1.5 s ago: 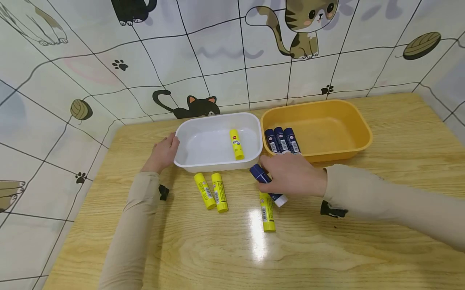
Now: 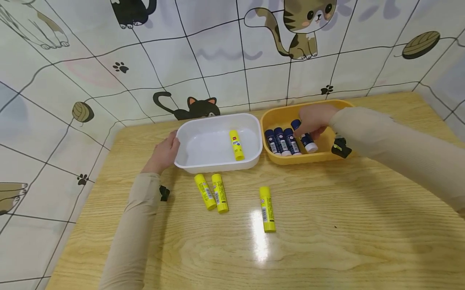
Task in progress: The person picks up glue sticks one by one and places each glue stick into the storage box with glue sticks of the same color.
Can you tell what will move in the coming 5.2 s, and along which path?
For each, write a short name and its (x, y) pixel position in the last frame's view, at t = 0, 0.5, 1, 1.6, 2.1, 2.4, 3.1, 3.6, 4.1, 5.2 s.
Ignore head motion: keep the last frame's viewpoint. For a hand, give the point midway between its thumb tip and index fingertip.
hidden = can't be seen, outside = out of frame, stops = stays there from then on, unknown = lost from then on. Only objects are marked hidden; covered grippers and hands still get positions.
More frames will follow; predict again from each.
yellow glue stick: (267, 209) (267, 209) (267, 209) (267, 209) (267, 209) (267, 209) (266, 209) (264, 210) (263, 205) (255, 157)
right hand: (304, 137) (304, 138) (298, 134) (290, 151) (284, 173) (283, 192) (271, 198) (263, 202) (260, 199) (252, 148)

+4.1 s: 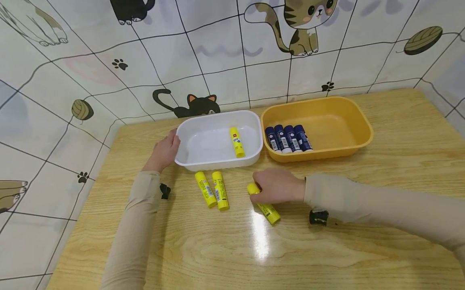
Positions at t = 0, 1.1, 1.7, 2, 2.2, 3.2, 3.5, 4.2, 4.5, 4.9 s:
yellow glue stick: (263, 203) (255, 154) (248, 137) (243, 133) (242, 133) (246, 141) stops
right hand: (260, 196) (253, 146) (248, 131) (241, 127) (239, 126) (243, 131) (245, 133) (240, 130) (233, 132) (226, 155)

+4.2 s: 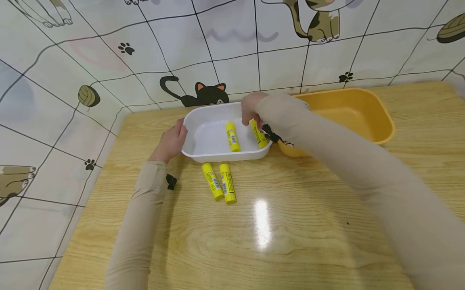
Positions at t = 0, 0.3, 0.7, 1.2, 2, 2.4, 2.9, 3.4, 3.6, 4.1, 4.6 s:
yellow glue stick: (227, 183) (227, 183) (227, 183) (228, 186) (227, 185) (228, 184) (230, 184) (232, 183) (237, 183) (245, 183) (252, 172)
right hand: (250, 122) (244, 124) (236, 149) (229, 179) (227, 182) (227, 182) (227, 182) (230, 183) (234, 181) (241, 182) (250, 169)

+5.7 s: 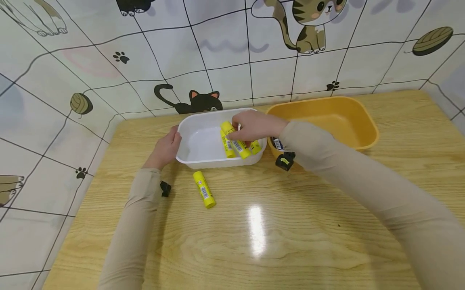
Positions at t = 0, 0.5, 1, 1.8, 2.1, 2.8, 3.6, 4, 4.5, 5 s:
yellow glue stick: (236, 140) (229, 134) (236, 135) (244, 142) (249, 145) stops
yellow glue stick: (204, 189) (204, 189) (204, 189) (204, 189) (204, 189) (204, 189) (205, 190) (205, 190) (208, 189) (215, 190)
right hand: (235, 137) (234, 131) (235, 132) (242, 134) (239, 133) (225, 152) (208, 188) (205, 189) (206, 191) (214, 191)

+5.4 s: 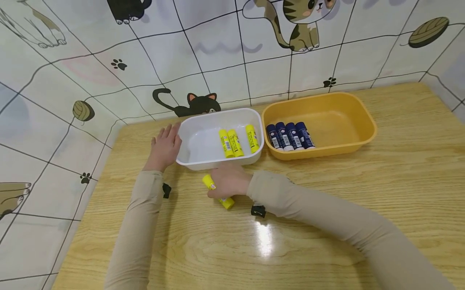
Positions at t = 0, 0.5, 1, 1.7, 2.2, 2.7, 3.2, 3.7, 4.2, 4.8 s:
yellow glue stick: (218, 192) (220, 191) (227, 181) (229, 166) (231, 150) (229, 133) (234, 131) (244, 141) stops
right hand: (217, 192) (220, 191) (226, 181) (232, 165) (235, 148) (232, 134) (234, 129) (239, 134) (239, 136) (236, 144)

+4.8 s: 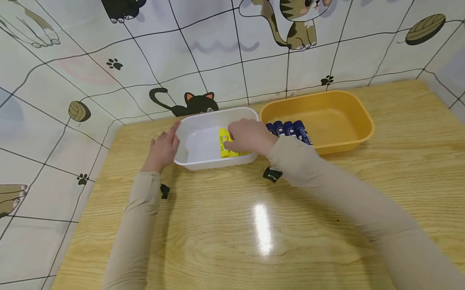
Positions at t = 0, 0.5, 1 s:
right hand: (234, 144) (239, 154) (266, 145)

